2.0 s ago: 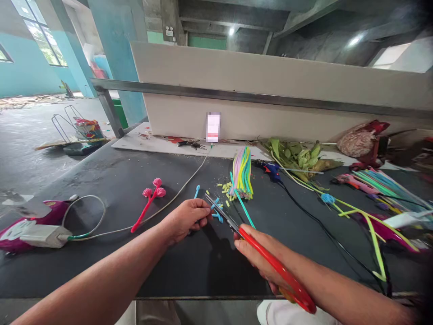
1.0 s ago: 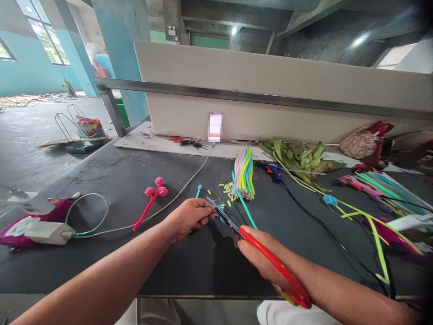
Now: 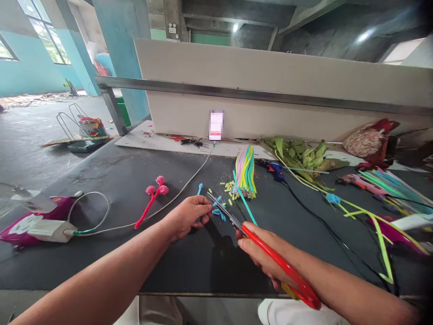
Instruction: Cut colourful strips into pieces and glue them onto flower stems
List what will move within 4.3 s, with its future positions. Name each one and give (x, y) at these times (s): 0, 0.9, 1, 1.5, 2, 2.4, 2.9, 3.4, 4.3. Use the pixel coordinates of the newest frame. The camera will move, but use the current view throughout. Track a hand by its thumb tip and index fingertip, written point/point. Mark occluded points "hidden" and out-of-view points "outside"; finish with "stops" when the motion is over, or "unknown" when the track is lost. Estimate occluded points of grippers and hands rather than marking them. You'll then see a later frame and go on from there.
left hand: (216, 206)/(211, 211) (216, 209)/(215, 210) (216, 209)/(215, 211) (216, 209)/(214, 213) (213, 203)/(210, 206) (213, 207)/(211, 210) (212, 209)/(211, 210) (213, 209)/(213, 209) (209, 205)/(211, 201)

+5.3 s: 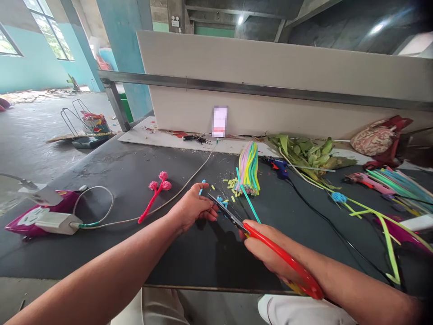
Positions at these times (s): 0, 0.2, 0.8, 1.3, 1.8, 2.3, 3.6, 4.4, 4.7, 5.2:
scissors with red and yellow handles: (252, 232) (255, 233) (277, 245) (286, 233) (303, 215) (296, 201) stops
blue hot glue gun: (279, 166) (279, 166) (279, 166) (279, 166) (279, 166) (281, 163) (262, 182) (256, 183) (259, 184) (271, 181)
blue pipe-cleaner stem with bud: (203, 182) (203, 182) (203, 182) (203, 182) (203, 182) (203, 182) (203, 182) (212, 181) (214, 182) (222, 196)
left hand: (214, 203)/(209, 187) (213, 203)/(209, 187) (210, 198)/(215, 190) (222, 199)/(217, 206) (219, 200)/(226, 201) (217, 202)/(226, 200) (203, 188)/(209, 187) (206, 189)/(202, 190) (201, 186)/(201, 188) (216, 185)/(215, 186)
right hand: (247, 246)/(245, 243) (243, 239)/(243, 242) (265, 245)/(244, 239) (263, 239)/(245, 236) (291, 217)/(290, 210) (282, 168)/(284, 167) (265, 195)/(260, 186) (260, 195)/(252, 188) (264, 197)/(257, 190) (270, 191)/(261, 192)

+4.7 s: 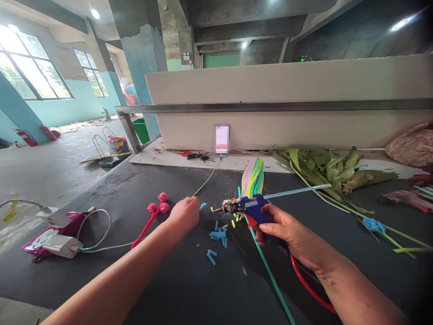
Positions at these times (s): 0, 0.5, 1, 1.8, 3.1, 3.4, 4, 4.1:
blue hot glue gun: (254, 209) (257, 205) (236, 197) (235, 203) (233, 203) (233, 204) (236, 203) (237, 202)
blue pipe-cleaner stem with bud: (202, 208) (196, 235) (201, 233) (200, 236) stops
left hand: (197, 208)/(197, 211) (207, 210)/(207, 210) (210, 215)/(212, 212) (210, 213)/(212, 209) (211, 215)/(212, 212) stops
right hand: (261, 225)/(254, 215) (264, 220)/(256, 220) (255, 220)/(250, 219) (253, 223)/(247, 227) (252, 223)/(247, 228) (252, 223)/(249, 230) (256, 221)/(252, 225) (257, 220)/(251, 222)

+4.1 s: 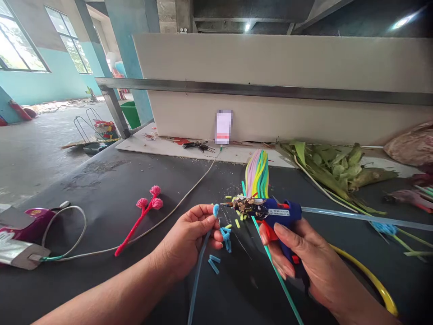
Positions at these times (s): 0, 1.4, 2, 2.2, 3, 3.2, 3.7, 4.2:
blue hot glue gun: (276, 215) (272, 219) (273, 216) (275, 214) (269, 223) (269, 223) (269, 224) (273, 222)
right hand: (276, 226)/(267, 228) (271, 230)/(266, 234) (273, 226)/(267, 234) (274, 225)/(266, 233) (277, 227)/(275, 256) (278, 223)/(278, 260) (272, 223)/(250, 237) (259, 232)/(258, 242)

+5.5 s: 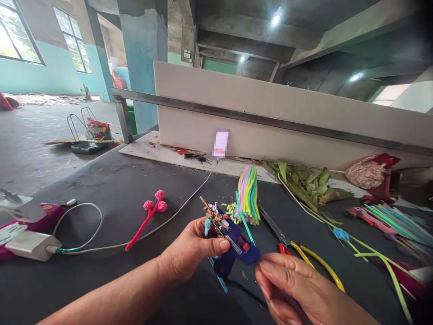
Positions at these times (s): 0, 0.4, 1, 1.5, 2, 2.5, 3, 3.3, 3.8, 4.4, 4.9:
blue hot glue gun: (233, 241) (232, 241) (232, 238) (235, 235) (239, 217) (251, 215) (254, 221) (251, 223) (253, 224) stops
blue pipe-cleaner stem with bud: (211, 255) (209, 255) (208, 253) (210, 254) (207, 245) (198, 238) (197, 233) (197, 235) stops
left hand: (231, 246)/(234, 238) (230, 248)/(233, 239) (232, 247)/(233, 238) (231, 240)/(235, 236) (222, 224)/(222, 221) (210, 207)/(216, 217) (204, 201)/(207, 207) (207, 202)/(207, 209) (207, 203)/(207, 214) stops
right hand: (257, 258)/(266, 295) (255, 260)/(270, 293) (262, 259)/(267, 291) (265, 247)/(260, 262) (236, 223)/(226, 224) (244, 217)/(234, 229) (243, 224)/(234, 238) (240, 225)/(235, 242) (239, 228)/(239, 250) (238, 228)/(243, 255) (238, 228)/(248, 255)

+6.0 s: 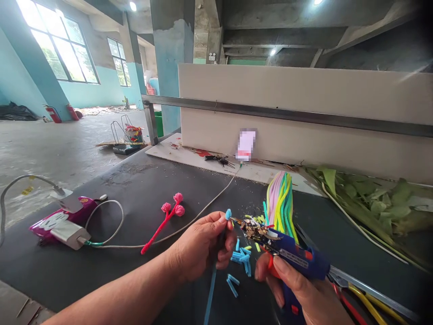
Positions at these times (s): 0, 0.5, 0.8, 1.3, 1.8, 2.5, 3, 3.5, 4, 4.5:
blue hot glue gun: (292, 255) (283, 239) (269, 239) (280, 238) (282, 238) (279, 238) (284, 241) (281, 240) (277, 228) (271, 227)
blue pipe-cleaner stem with bud: (216, 258) (214, 248) (203, 247) (202, 245) (204, 246) (203, 246) (203, 249) (207, 253) (214, 258) (235, 309)
left hand: (226, 217)/(228, 229) (225, 215)/(225, 217) (222, 221)/(218, 220) (227, 223)/(220, 228) (228, 229)/(223, 234) (227, 228)/(219, 232) (226, 216)/(225, 222) (221, 214)/(223, 226) (228, 223)/(224, 233) (272, 283)/(266, 297)
right hand: (274, 255)/(263, 281) (287, 247)/(266, 269) (276, 245)/(257, 262) (281, 244)/(270, 269) (282, 246)/(274, 269) (278, 248)/(270, 260) (277, 246)/(268, 256) (294, 233)/(260, 248) (287, 225)/(267, 225) (282, 223)/(265, 216)

